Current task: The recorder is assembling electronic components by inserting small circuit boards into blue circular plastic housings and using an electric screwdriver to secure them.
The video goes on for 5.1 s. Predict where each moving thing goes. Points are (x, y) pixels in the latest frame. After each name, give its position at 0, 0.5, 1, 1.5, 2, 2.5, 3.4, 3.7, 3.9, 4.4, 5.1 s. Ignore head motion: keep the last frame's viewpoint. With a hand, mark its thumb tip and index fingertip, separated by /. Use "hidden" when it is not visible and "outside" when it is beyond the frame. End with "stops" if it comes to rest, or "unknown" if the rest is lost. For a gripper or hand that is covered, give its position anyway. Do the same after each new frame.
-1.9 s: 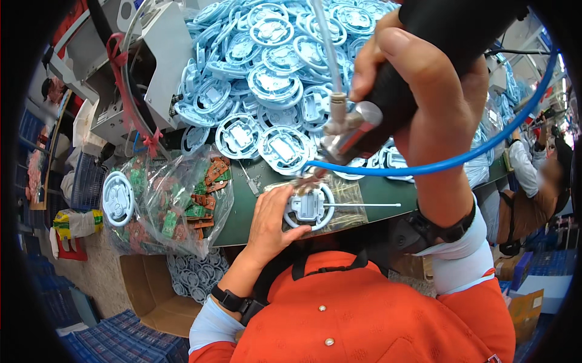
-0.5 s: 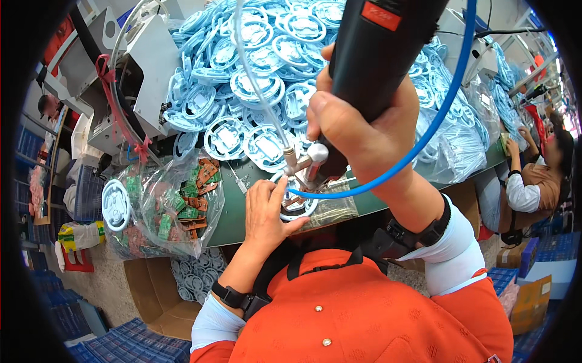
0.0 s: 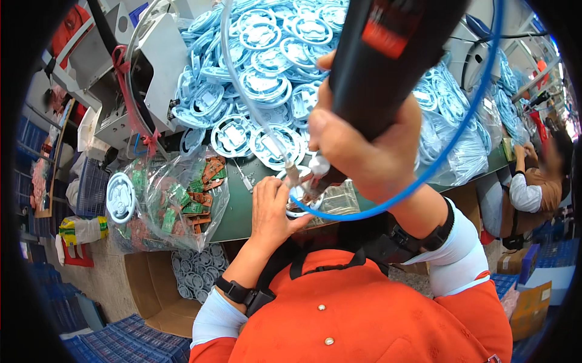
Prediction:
black electric screwdriver: (377, 77) (352, 82) (441, 59) (359, 81) (357, 89) (409, 46) (375, 53) (369, 58) (376, 70) (382, 40) (399, 24)
left hand: (306, 217)/(290, 180) (310, 216)/(293, 176) (269, 201)/(265, 196) (310, 219)/(296, 187) (309, 218)/(292, 184) (300, 221)/(284, 180) (317, 213)/(324, 195) (316, 213)/(323, 195) (317, 211)/(324, 195) (312, 217)/(316, 195) (290, 212)/(281, 182)
right hand: (318, 107)/(323, 46) (290, 140)/(293, 82) (431, 8)/(414, 6) (300, 129)/(306, 68) (287, 150)/(295, 94) (366, 52)/(368, 16) (330, 84)/(341, 49) (326, 87)/(338, 54) (325, 105)/(342, 71) (340, 61)/(358, 34) (325, 201)/(326, 182)

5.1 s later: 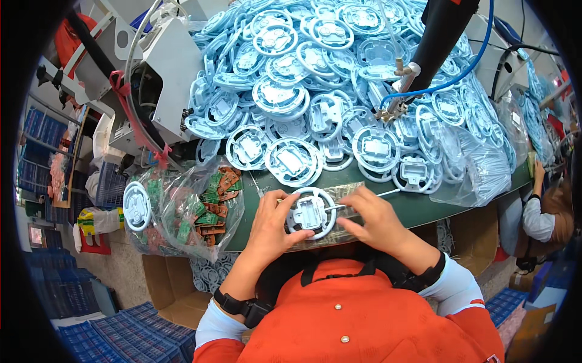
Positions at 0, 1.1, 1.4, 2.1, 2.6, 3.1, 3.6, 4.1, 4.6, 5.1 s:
blue wheel assembly with rod: (309, 213) (309, 211) (310, 212) (287, 210) (281, 222) hidden hidden hidden hidden hidden
blue circular housing: (292, 161) (292, 161) (292, 161) (292, 161) (292, 161) (292, 155) (322, 197) (330, 211) (338, 206) (327, 198)
left hand: (306, 228)/(298, 198) (280, 198)/(276, 196) (300, 208)/(288, 185) (285, 229)/(274, 203) (281, 242)/(273, 221) (238, 275)/(235, 264) (233, 188)/(227, 172) (287, 234)/(286, 228) (294, 242)/(295, 221) (296, 242)/(291, 205)
right hand: (342, 221)/(343, 202) (322, 234)/(321, 194) (351, 215)/(355, 205) (323, 226)/(330, 220) (282, 225)/(294, 223) (297, 182)/(296, 157) (336, 200)/(331, 190) (357, 226)/(345, 218) (371, 213)/(356, 202) (309, 237)/(303, 217)

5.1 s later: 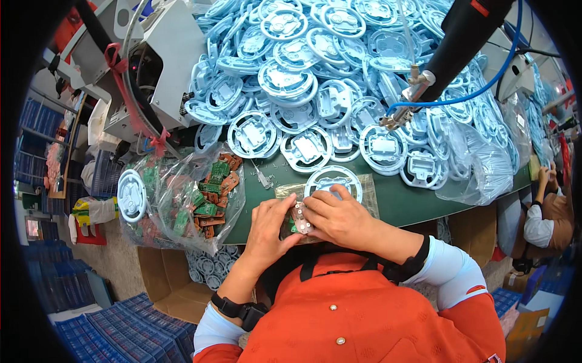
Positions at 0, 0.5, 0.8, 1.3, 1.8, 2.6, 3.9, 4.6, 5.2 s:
blue circular housing: (333, 189) (333, 189) (331, 192) (349, 187) (345, 183) (344, 193) (330, 207) (333, 208) (321, 208)
brown-backed circuit board: (300, 219) (311, 196) (308, 209) (304, 229) (295, 231) (296, 217) (327, 208) (328, 207) (320, 208)
green circuit board: (290, 224) (289, 201) stops
left hand: (298, 235)/(294, 197) (297, 215)/(293, 199) (295, 214)/(292, 203) (293, 233)/(293, 224) (291, 231)/(292, 223) (294, 225)/(294, 219) (326, 210)/(328, 204) (325, 225)/(332, 203) (315, 229)/(320, 207)
right hand: (312, 230)/(306, 210) (321, 193)/(326, 199) (330, 206)/(334, 189) (364, 220)/(362, 205) (385, 148)/(371, 153) (370, 214)/(358, 203) (356, 228)/(349, 218) (367, 229)/(357, 213) (470, 176)/(472, 173)

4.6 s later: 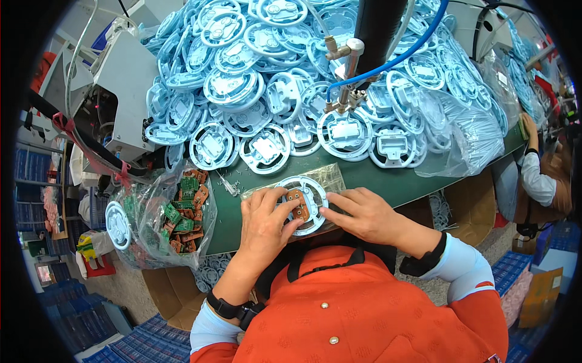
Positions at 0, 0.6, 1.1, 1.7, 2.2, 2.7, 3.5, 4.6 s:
bunch of light blue rods: hidden hidden hidden hidden (417, 176) (419, 160) (417, 169) (417, 169)
single light blue rod: hidden hidden hidden hidden hidden hidden (380, 186) (338, 200)
left hand: (297, 224)/(298, 202) (289, 229)/(288, 207) (300, 224)/(298, 204) (299, 226)/(297, 205) (291, 226)/(291, 206) (295, 230)/(292, 206) (308, 234)/(296, 202) (308, 237)/(295, 205)
right hand: (341, 222)/(326, 208) (453, 146)/(455, 143) (471, 126)/(465, 112) (477, 124)/(475, 119) (413, 178)/(413, 178) (415, 170)/(415, 166) (389, 194)/(390, 189) (353, 200)/(350, 192)

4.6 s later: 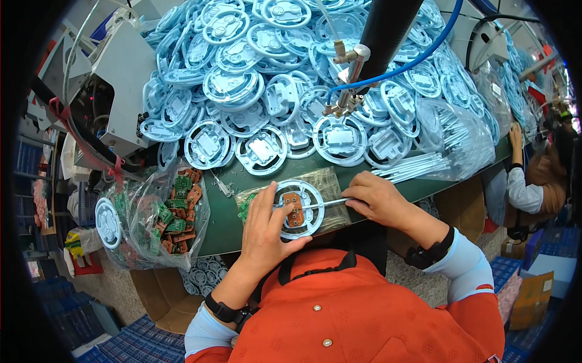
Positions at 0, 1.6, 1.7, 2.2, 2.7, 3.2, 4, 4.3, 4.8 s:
black electric screwdriver: (384, 32) (382, 61) (385, 75) (358, 30) (318, 38) (377, 16) (379, 95) (355, 111) (387, 87)
blue circular housing: (297, 209) (297, 207) (298, 207) (300, 208) (299, 209) (299, 203) (295, 194) stops
brown-backed circuit board: (293, 209) (273, 224) (274, 223) (275, 226) (269, 221) (274, 229) (266, 210) (270, 216) (271, 213)
single light blue rod: (335, 202) (319, 223) (321, 225) (311, 225) (307, 215) (324, 224) hidden hidden hidden
left hand: (304, 239)/(292, 206) (307, 238)/(293, 201) (307, 238)/(293, 201) (302, 239)/(294, 206) (301, 239)/(295, 204) (303, 233)/(292, 201) (304, 226)/(294, 194) stops
right hand: (350, 202)/(347, 194) (289, 148)/(288, 80) (288, 153)/(288, 86) (273, 104)/(276, 21) (264, 103)/(266, 37) (268, 58)/outside (286, 165)/(291, 85) (271, 185)/(275, 79) (297, 152)/(295, 57)

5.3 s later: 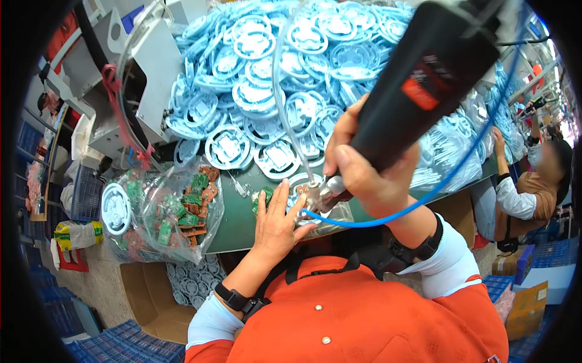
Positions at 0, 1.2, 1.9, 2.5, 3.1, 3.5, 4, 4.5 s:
black electric screwdriver: (409, 104) (403, 40) (403, 40) (403, 40) (403, 40) (403, 40) (403, 40) (396, 36)
blue circular housing: (305, 198) (304, 209) (304, 209) (304, 209) (311, 210) (310, 213) (310, 212) (299, 219)
brown-backed circuit board: (304, 195) (320, 196) (320, 196) hidden hidden hidden hidden hidden
single light blue rod: hidden (389, 176) hidden hidden (359, 186) (356, 186) (354, 187) (350, 208)
blue circular housing cover: (256, 95) (262, 57) (320, 40) (302, 190) (285, 195) (285, 192) (309, 184) (295, 202)
left hand: (311, 227)/(303, 196) (281, 97)/(266, 75) (231, 149)/(231, 145) (279, 210)/(276, 201) (289, 215)/(290, 200) (290, 211)/(292, 205) (292, 213)/(290, 213) (276, 232)/(280, 219)
right hand: (335, 150)/(344, 101) (328, 273)/(316, 269) (304, 217)/(307, 162) (318, 234)/(314, 174) (312, 238)/(303, 178) (311, 239)/(304, 183) (364, 164)/(372, 146) (360, 54)/(358, 30)

